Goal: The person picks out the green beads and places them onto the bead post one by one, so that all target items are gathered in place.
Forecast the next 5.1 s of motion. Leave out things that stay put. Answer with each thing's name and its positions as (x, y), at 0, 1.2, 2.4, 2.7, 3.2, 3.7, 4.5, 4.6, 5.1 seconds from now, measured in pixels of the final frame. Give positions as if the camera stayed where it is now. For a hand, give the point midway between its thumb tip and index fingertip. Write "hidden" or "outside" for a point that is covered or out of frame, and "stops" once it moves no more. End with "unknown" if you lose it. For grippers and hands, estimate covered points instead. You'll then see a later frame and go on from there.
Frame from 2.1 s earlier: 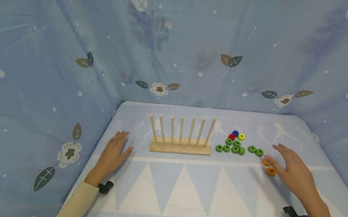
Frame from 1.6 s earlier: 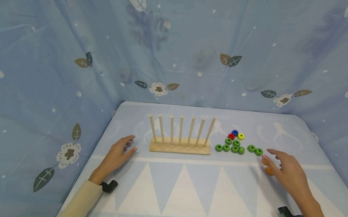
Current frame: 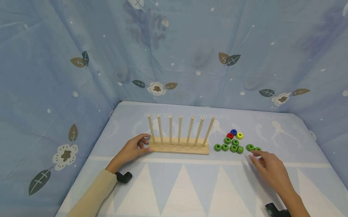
green wooden bead: (240, 149) (240, 149) (244, 155) (244, 155) (244, 154) (245, 151) (245, 145) (246, 145) (245, 142)
right hand: (249, 156) (240, 152) (242, 157) (242, 156) (244, 156) (243, 152) (244, 146) (244, 146) (244, 143)

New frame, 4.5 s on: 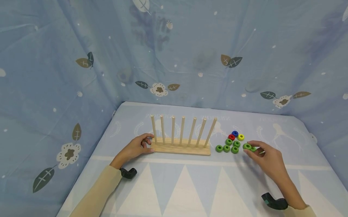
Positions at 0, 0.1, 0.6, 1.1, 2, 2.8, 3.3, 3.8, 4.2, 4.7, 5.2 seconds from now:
green wooden bead: (247, 146) (247, 146) (247, 143) (245, 140) (242, 135) (237, 129) (233, 126) (230, 122) (227, 121) (224, 119) (223, 117)
right hand: (246, 147) (246, 147) (245, 144) (243, 141) (240, 137) (235, 131) (231, 127) (228, 124) (226, 122) (223, 120) (221, 118)

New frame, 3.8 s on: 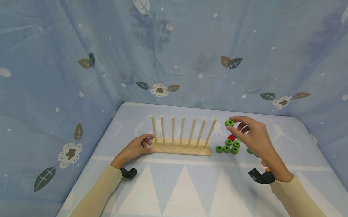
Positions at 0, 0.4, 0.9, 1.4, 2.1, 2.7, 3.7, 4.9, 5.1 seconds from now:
green wooden bead: (229, 123) (227, 121) (224, 119) (223, 117) (219, 117) (216, 118) (205, 146) stops
right hand: (228, 125) (225, 122) (222, 120) (221, 119) (218, 119) (215, 120) (222, 124) (237, 137) (238, 138)

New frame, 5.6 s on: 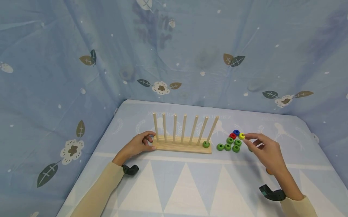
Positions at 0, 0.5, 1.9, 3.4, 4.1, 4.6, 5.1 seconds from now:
right hand: (244, 139) (249, 142) (259, 150) (260, 151) (262, 148) (260, 147) (259, 146)

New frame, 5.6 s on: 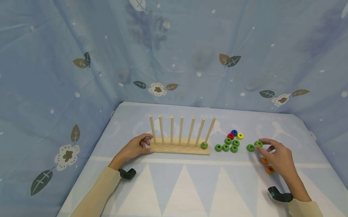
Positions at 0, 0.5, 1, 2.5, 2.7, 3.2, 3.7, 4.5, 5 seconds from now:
green wooden bead: (258, 144) (257, 143) (256, 142) (250, 137) (249, 136) (248, 135) (246, 134) (243, 132) (241, 130)
right hand: (257, 145) (256, 144) (255, 142) (249, 138) (248, 137) (247, 136) (246, 135) (242, 133) (240, 131)

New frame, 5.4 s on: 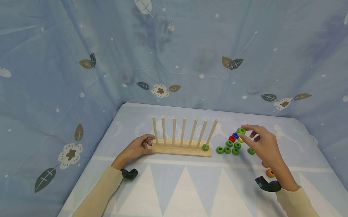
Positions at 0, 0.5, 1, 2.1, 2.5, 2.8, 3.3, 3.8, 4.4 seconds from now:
green wooden bead: (241, 131) (239, 130) (238, 128) (233, 125) (232, 124) (231, 123) (230, 122) (229, 120) (226, 118)
right hand: (240, 132) (238, 131) (237, 129) (232, 126) (231, 125) (230, 124) (229, 122) (228, 121) (225, 119)

